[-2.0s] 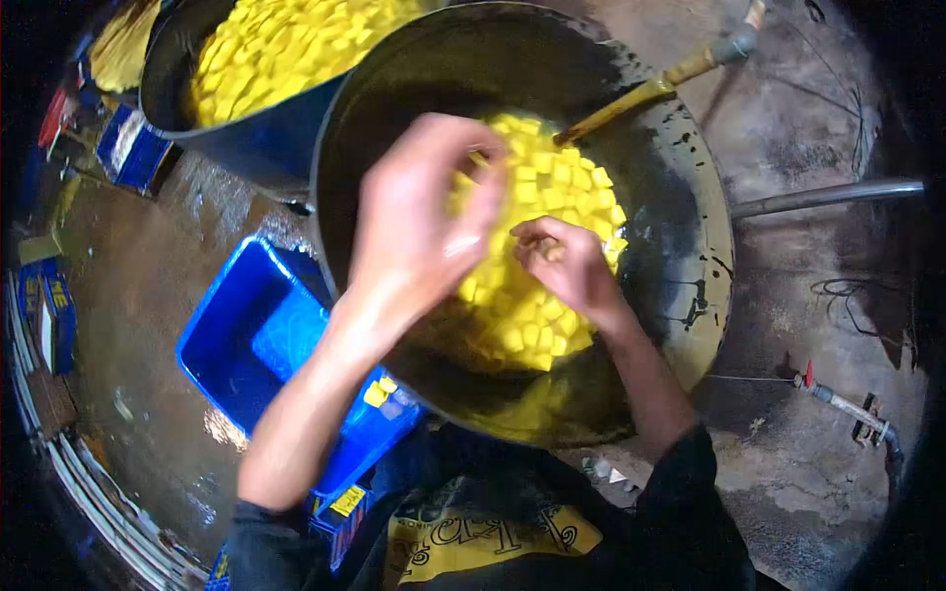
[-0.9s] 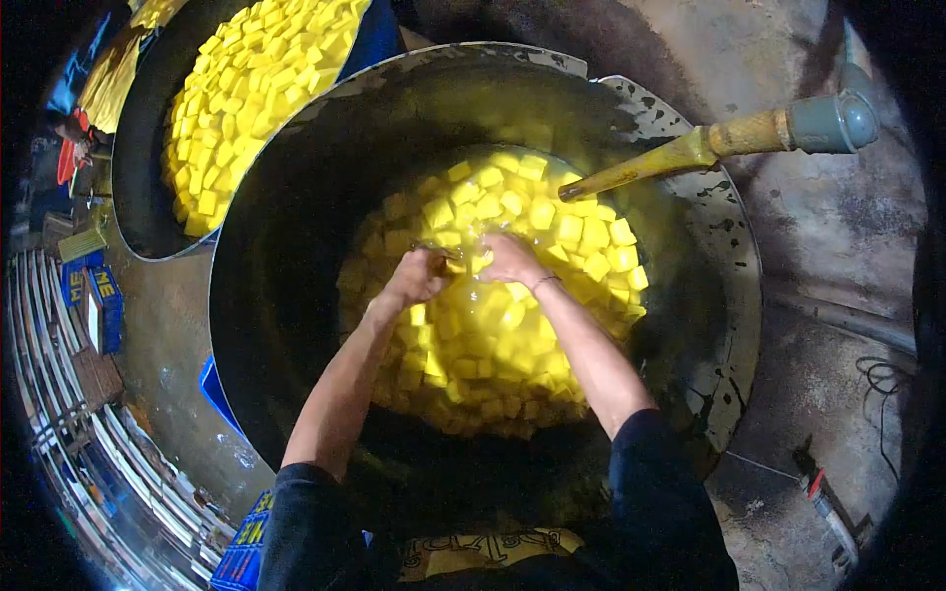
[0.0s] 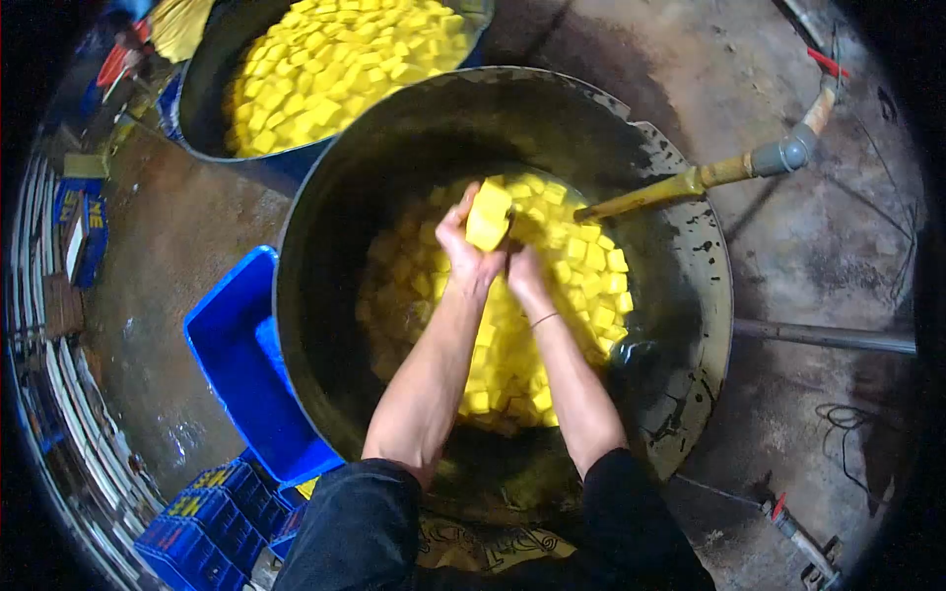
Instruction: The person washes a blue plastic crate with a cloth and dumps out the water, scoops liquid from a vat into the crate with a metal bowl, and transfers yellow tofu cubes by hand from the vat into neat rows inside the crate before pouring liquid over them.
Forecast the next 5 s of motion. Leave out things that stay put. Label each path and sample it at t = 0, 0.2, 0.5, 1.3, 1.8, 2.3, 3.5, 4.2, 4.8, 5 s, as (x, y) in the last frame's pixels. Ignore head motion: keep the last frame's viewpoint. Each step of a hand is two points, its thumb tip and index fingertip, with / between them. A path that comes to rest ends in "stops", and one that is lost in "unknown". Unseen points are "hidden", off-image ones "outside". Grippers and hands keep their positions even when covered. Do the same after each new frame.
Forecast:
handful of yellow tofu cubes: (488, 216) (438, 124) (234, 253) (307, 413) (331, 418) (313, 427) stops
handful of yellow tofu cubes: hidden hidden hidden hidden hidden hidden (524, 264) (487, 215) (230, 326) (251, 414)
left hand: (466, 197)/(479, 184) (379, 116)/(398, 83) (177, 284)/(181, 235) (250, 415)/(277, 409) (300, 399)/(300, 408) (497, 325)/(501, 311) (507, 266)/(511, 256) (470, 194)/(483, 183) (203, 315)/(212, 292) (253, 380)/(259, 366)
right hand: (499, 246)/(493, 250) (439, 293)/(441, 276) (399, 328)/(393, 299) (277, 427)/(285, 419) (299, 413)/(302, 401) (522, 365)/(525, 356) (543, 267)/(545, 255) (483, 243)/(486, 240) (293, 429)/(283, 390) (243, 461)/(228, 433)

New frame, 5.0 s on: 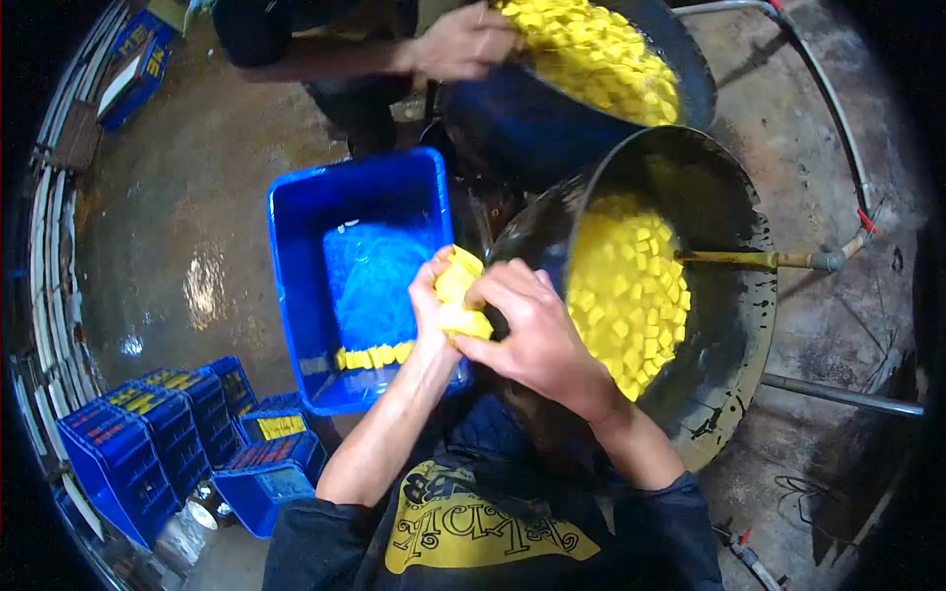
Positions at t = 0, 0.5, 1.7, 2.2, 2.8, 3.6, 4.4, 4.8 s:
handful of yellow tofu cubes: (460, 293) (403, 314) hidden hidden hidden hidden hidden (436, 333)
handful of yellow tofu cubes: hidden hidden hidden hidden (638, 261) (709, 186) (398, 345) (344, 327)
left hand: (441, 261)/(454, 249) (358, 291)/(391, 295) (614, 316)/(609, 309) (606, 274)/(607, 269) (626, 247)/(629, 246) (704, 161)/(713, 163) (373, 315)/(410, 297) (303, 323)/(323, 322)
right hand: (470, 341)/(474, 296) (372, 307)/(380, 307) (624, 334)/(626, 318) (646, 269)/(646, 268) (650, 267)/(648, 259) (590, 304)/(598, 295) (383, 379)/(386, 312) (332, 331)/(353, 322)

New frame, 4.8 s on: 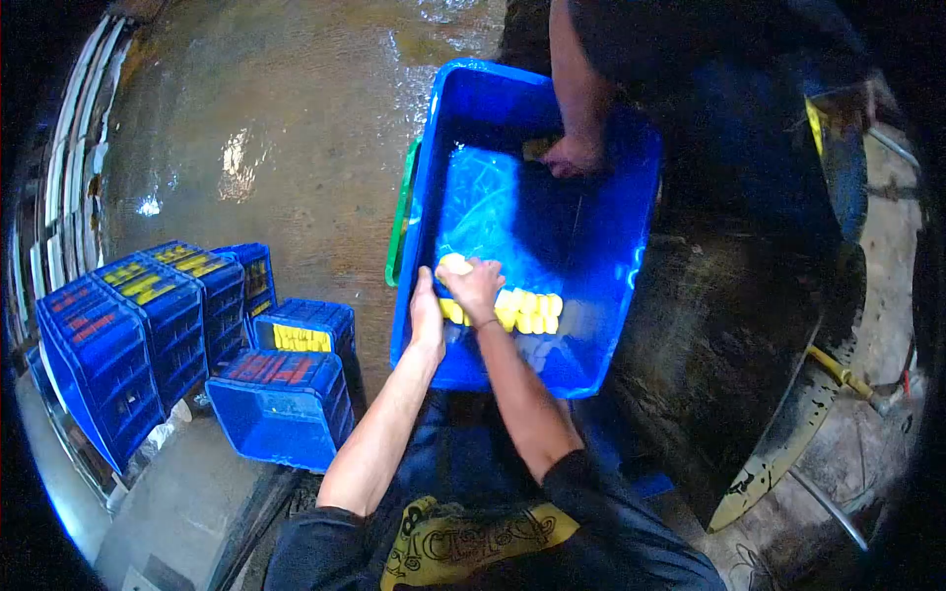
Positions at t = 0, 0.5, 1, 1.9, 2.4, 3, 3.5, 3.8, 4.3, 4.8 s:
handful of yellow tofu cubes: (457, 272) (482, 293) hidden hidden hidden hidden hidden hidden hidden hidden
handful of yellow tofu cubes: hidden hidden hidden hidden (758, 331) (819, 313) (820, 324) (678, 398) (538, 285) (713, 324)
left hand: (425, 261)/(442, 263) (472, 284)/(458, 280) (817, 401)/(819, 391) (726, 325)/(727, 314) (763, 317)/(760, 313) (834, 305)/(837, 301) (837, 335)/(851, 289) (657, 339)/(693, 326) (419, 319)/(391, 293) (556, 291)/(515, 253)
right hand: (442, 274)/(466, 269) (480, 295)/(485, 272) (763, 405)/(764, 397) (754, 327)/(755, 314) (765, 341)/(766, 333) (718, 360)/(722, 342) (797, 463)/(812, 431) (663, 464)/(706, 385) (515, 280)/(542, 270) (687, 378)/(694, 342)

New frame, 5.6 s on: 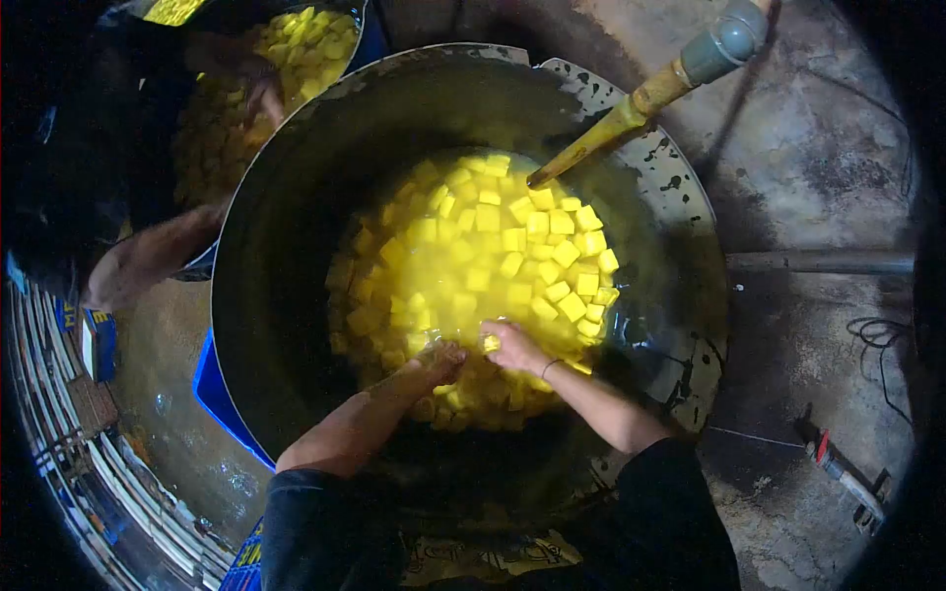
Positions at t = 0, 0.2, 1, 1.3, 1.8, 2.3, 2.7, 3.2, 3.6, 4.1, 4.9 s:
handful of yellow tofu cubes: (491, 344) (515, 273) (474, 259) (473, 261) (365, 198) (194, 446) (246, 453) (288, 459) (322, 427) hidden hidden
left hand: (450, 364)/(453, 356) (457, 363)/(457, 354) (454, 260)/(464, 248) (453, 249)/(466, 242) (324, 186)/(331, 161) (172, 439)/(158, 413) (229, 451)/(218, 427) (272, 456)/(289, 433) (291, 462)/(303, 451) (260, 409)/(239, 375) (450, 323)/(448, 316)
right hand: (491, 351)/(481, 330) (508, 289)/(506, 279) (490, 262)/(490, 248) (463, 260)/(470, 243) (424, 307)/(421, 285) (417, 329)/(413, 308) (272, 558)/(252, 532) (275, 477)/(275, 461) (312, 435)/(322, 411) (349, 469)/(346, 438) (504, 270)/(496, 259)

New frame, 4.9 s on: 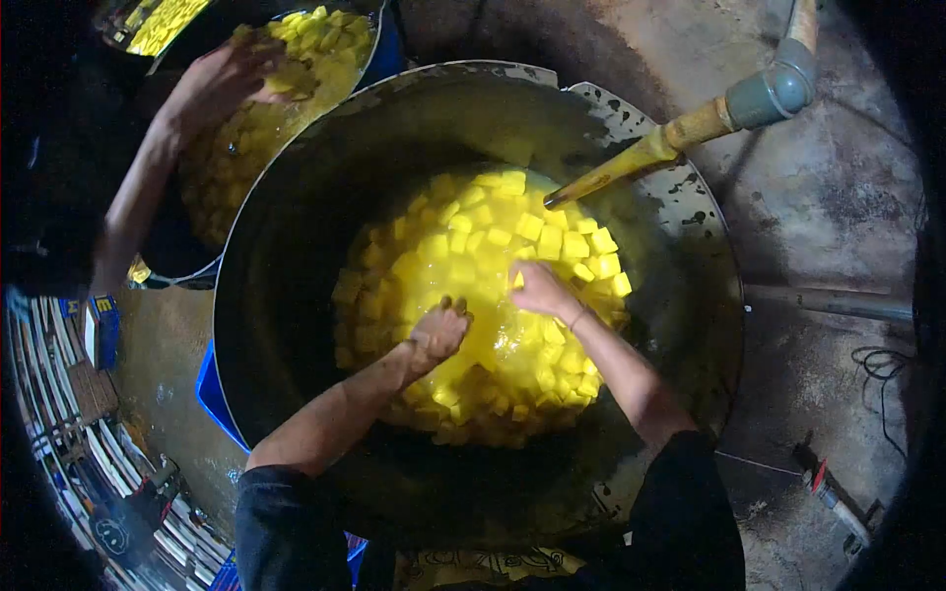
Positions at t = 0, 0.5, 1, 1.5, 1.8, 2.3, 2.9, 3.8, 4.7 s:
handful of yellow tofu cubes: (517, 279) (511, 238) (477, 272) (434, 242) (215, 267) (243, 482) (291, 405) hidden hidden
left hand: (459, 342)/(457, 335) (466, 282)/(469, 277) (461, 257)/(477, 250) (409, 232)/(422, 208) (171, 269)/(179, 217) (235, 453)/(236, 436) (281, 423)/(302, 405) (336, 408)/(324, 378) (440, 301)/(445, 289)
right hand: (517, 292)/(509, 281) (503, 255)/(511, 230) (480, 285)/(485, 266) (471, 299)/(481, 282) (443, 358)/(441, 332) (250, 525)/(224, 493) (280, 412)/(294, 399) (396, 434)/(398, 405) (468, 245)/(481, 236)

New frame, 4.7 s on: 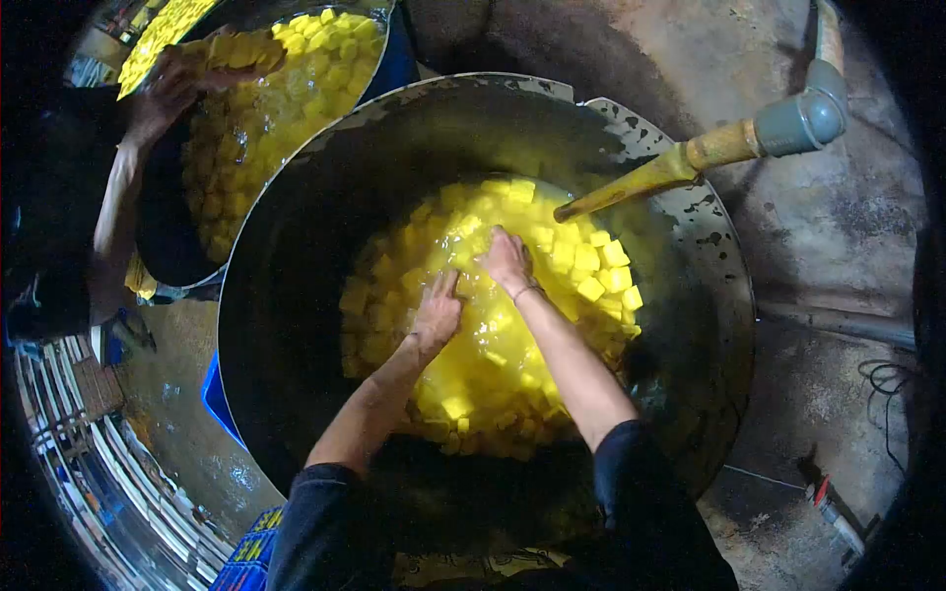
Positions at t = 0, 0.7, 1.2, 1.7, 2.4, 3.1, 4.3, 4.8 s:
handful of yellow tofu cubes: hidden (476, 290) (431, 263) (168, 450) (283, 460) hidden hidden hidden
left hand: (449, 312)/(455, 300) (459, 276)/(466, 268) (401, 241)/(419, 225) (142, 443)/(132, 419) (269, 465)/(288, 441) (227, 440)/(236, 424) (498, 338)/(495, 325) (466, 292)/(473, 282)
right hand: (478, 258)/(491, 248) (480, 298)/(486, 277) (497, 340)/(504, 320) (383, 477)/(372, 449) (267, 474)/(274, 456) (257, 491)/(253, 478) (482, 268)/(494, 255) (494, 282)/(495, 263)

